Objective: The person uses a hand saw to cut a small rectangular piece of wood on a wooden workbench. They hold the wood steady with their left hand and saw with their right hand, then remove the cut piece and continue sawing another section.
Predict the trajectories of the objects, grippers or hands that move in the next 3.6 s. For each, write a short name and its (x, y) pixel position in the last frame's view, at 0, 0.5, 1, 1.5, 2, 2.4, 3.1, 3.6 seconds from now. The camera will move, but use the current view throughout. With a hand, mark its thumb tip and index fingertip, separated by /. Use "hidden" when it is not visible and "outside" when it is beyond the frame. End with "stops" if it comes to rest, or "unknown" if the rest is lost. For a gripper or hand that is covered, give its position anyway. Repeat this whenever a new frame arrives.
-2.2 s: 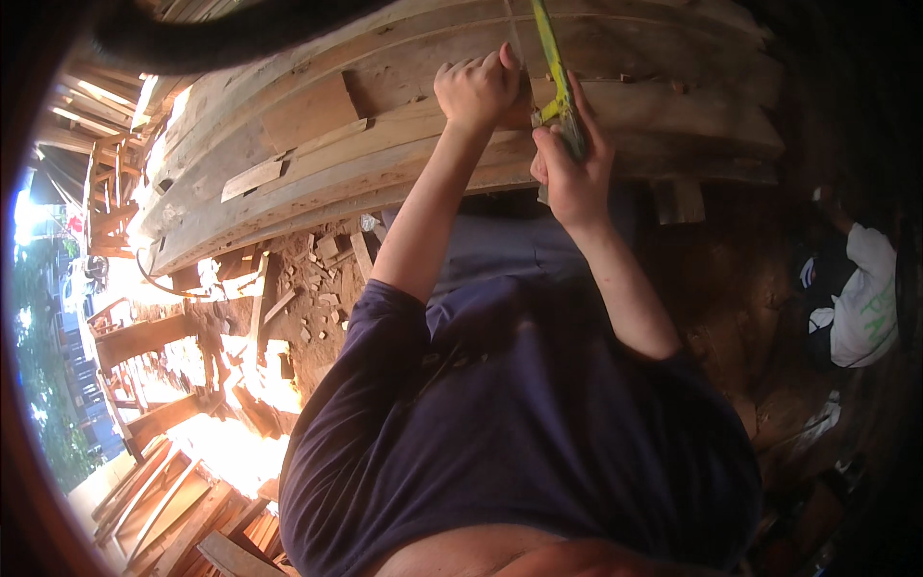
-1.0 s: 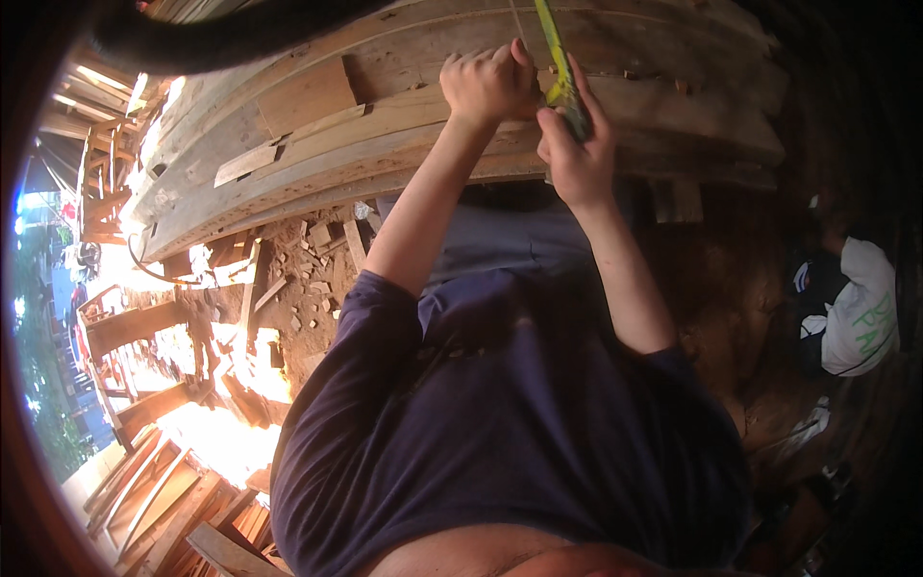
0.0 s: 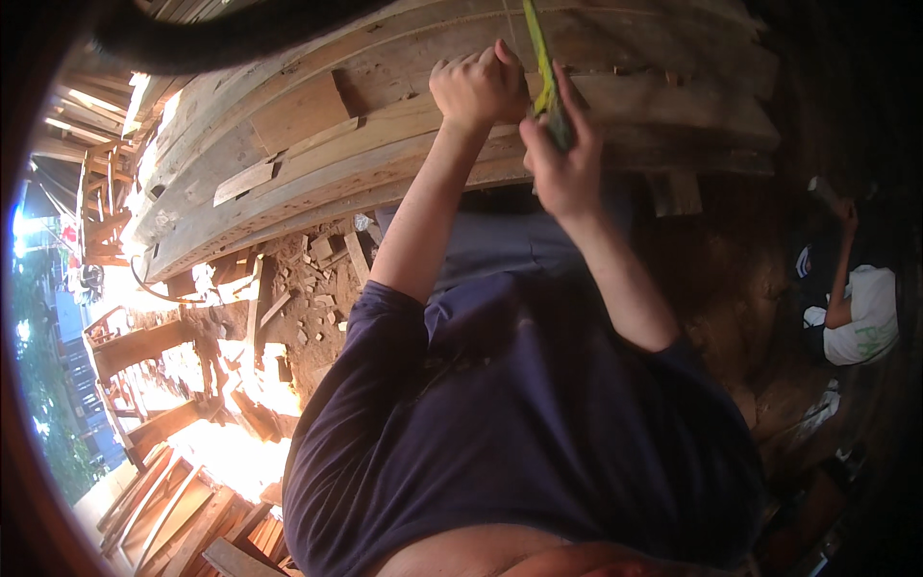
yellow-green hacksaw: (545, 72) (534, 95) (544, 82) (543, 78) (548, 65) (541, 93) (540, 97) (538, 83)
right hand: (528, 128)/(552, 72) (525, 152)/(548, 90) (533, 153)/(555, 95) (529, 154)/(549, 98) (537, 130)/(553, 75) (530, 158)/(552, 96) (528, 169)/(552, 104) (521, 155)/(543, 100)

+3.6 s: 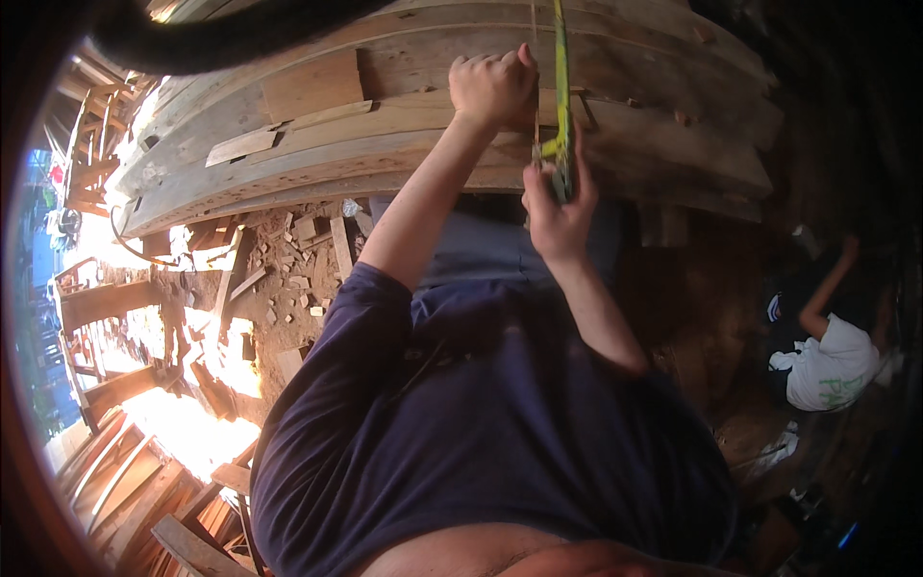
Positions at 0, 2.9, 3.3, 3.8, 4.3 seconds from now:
yellow-green hacksaw: (562, 101) (574, 93) (572, 86) (573, 72) (572, 81)
left hand: (526, 52)/(512, 76) (38, 242)/(62, 166) (199, 237)/(229, 204) (59, 257)/(59, 201) (503, 80)/(497, 68)
right hand: (533, 166)/(564, 118) (547, 134)/(576, 88) (546, 135)/(577, 87) (548, 147)/(578, 98) (549, 145)/(577, 97)

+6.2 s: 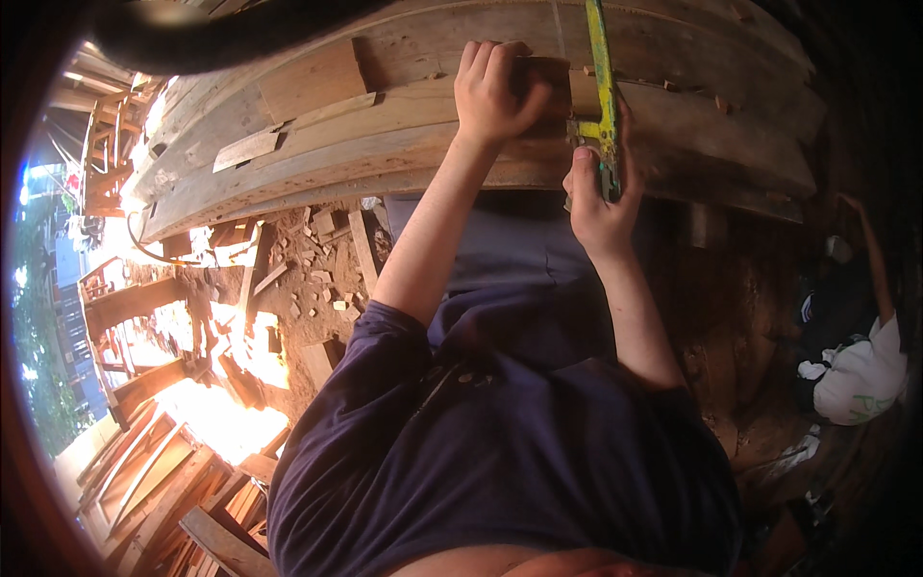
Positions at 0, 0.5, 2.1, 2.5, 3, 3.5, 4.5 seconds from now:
yellow-green hacksaw: (604, 92) (606, 92) (600, 76) (601, 74) (603, 70) (603, 74) (604, 100)
small rectangular wood piece: (531, 88) (531, 88) (522, 93) (522, 93) (522, 93) (544, 98) (548, 104)
right hand: (579, 148)/(618, 99) (582, 149)/(614, 100) (580, 146)/(601, 96) (582, 145)/(602, 93) (580, 147)/(606, 95) (581, 144)/(607, 91) (577, 168)/(606, 104)

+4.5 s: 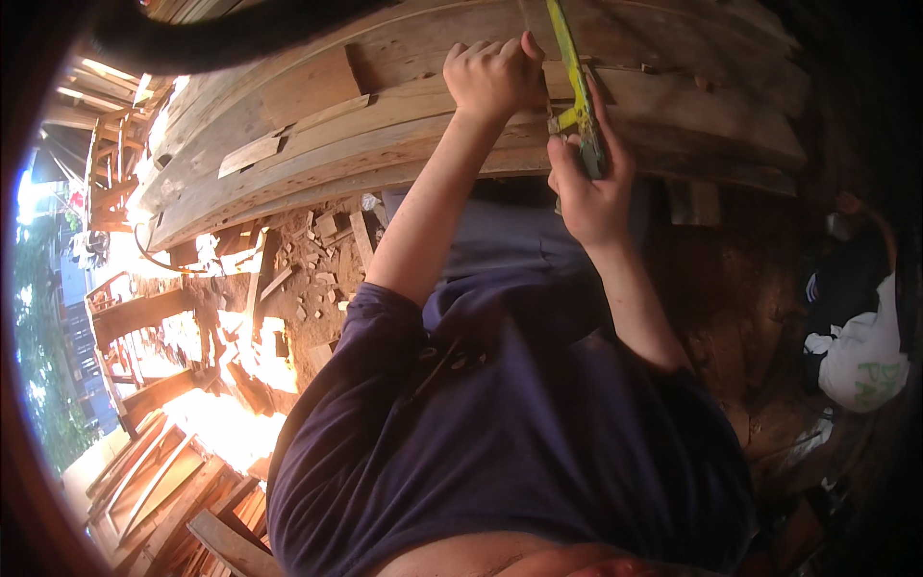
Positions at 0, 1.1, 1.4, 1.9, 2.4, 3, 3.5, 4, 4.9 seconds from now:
yellow-green hacksaw: (575, 81) (574, 65) (578, 115) (579, 94) (577, 60) (583, 66) (579, 73) (571, 62) (577, 88)
right hand: (555, 145)/(579, 84) (555, 121)/(576, 62) (559, 192)/(591, 129) (559, 170)/(588, 104) (557, 121)/(586, 56) (559, 131)/(589, 71) (561, 142)/(585, 82) (554, 128)/(577, 67) (552, 156)/(586, 90)

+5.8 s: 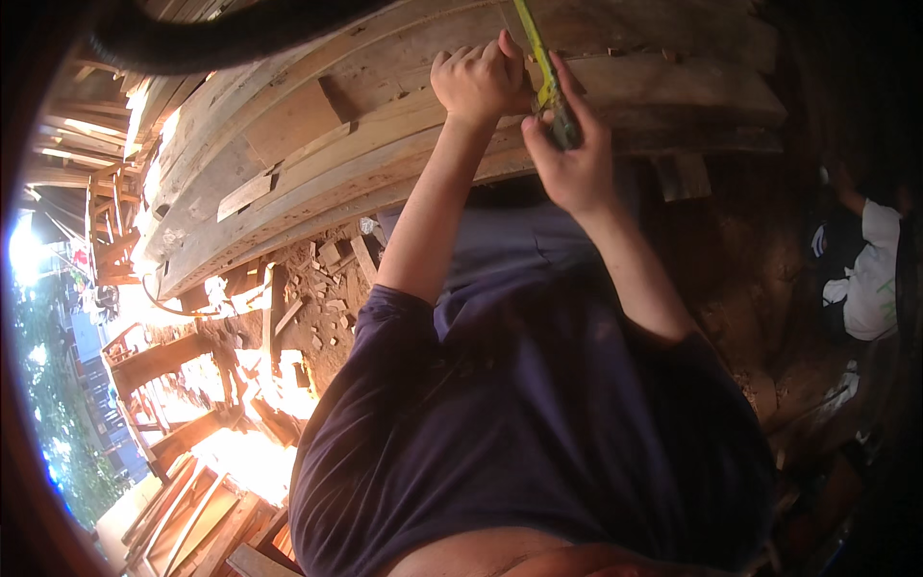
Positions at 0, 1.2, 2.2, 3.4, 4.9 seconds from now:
yellow-green hacksaw: (544, 66) (550, 74) (539, 74) (534, 32) (544, 52)

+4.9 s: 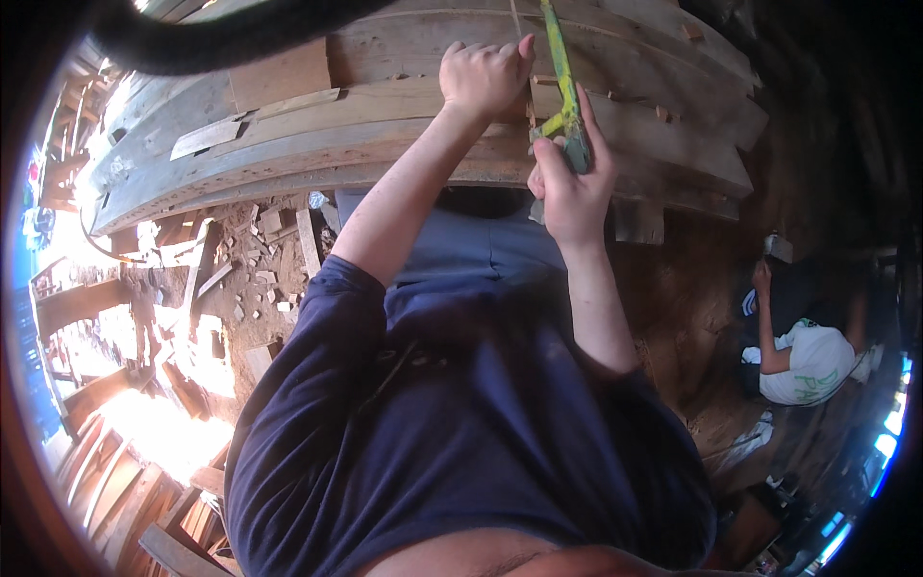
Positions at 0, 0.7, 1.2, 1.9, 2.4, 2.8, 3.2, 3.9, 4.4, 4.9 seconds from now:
yellow-green hacksaw: (564, 79) (657, 64) (608, 45) (603, 56) stops
small rectangular wood piece: (513, 101) (487, 104) (452, 110) (457, 123) (462, 125) (462, 122) (464, 122) stops
left hand: (528, 44)/(506, 71) (506, 98)/(492, 78) (446, 118)/(442, 103) (457, 154)/(459, 146) (459, 160)/(460, 153) (460, 160)/(463, 151) (464, 159)/(472, 152) (464, 162)/(465, 154) (467, 167)/(462, 157) (479, 165)/(460, 159)
right hand: (535, 157)/(565, 104) (627, 102)/(664, 64) (588, 108)/(601, 64) stops

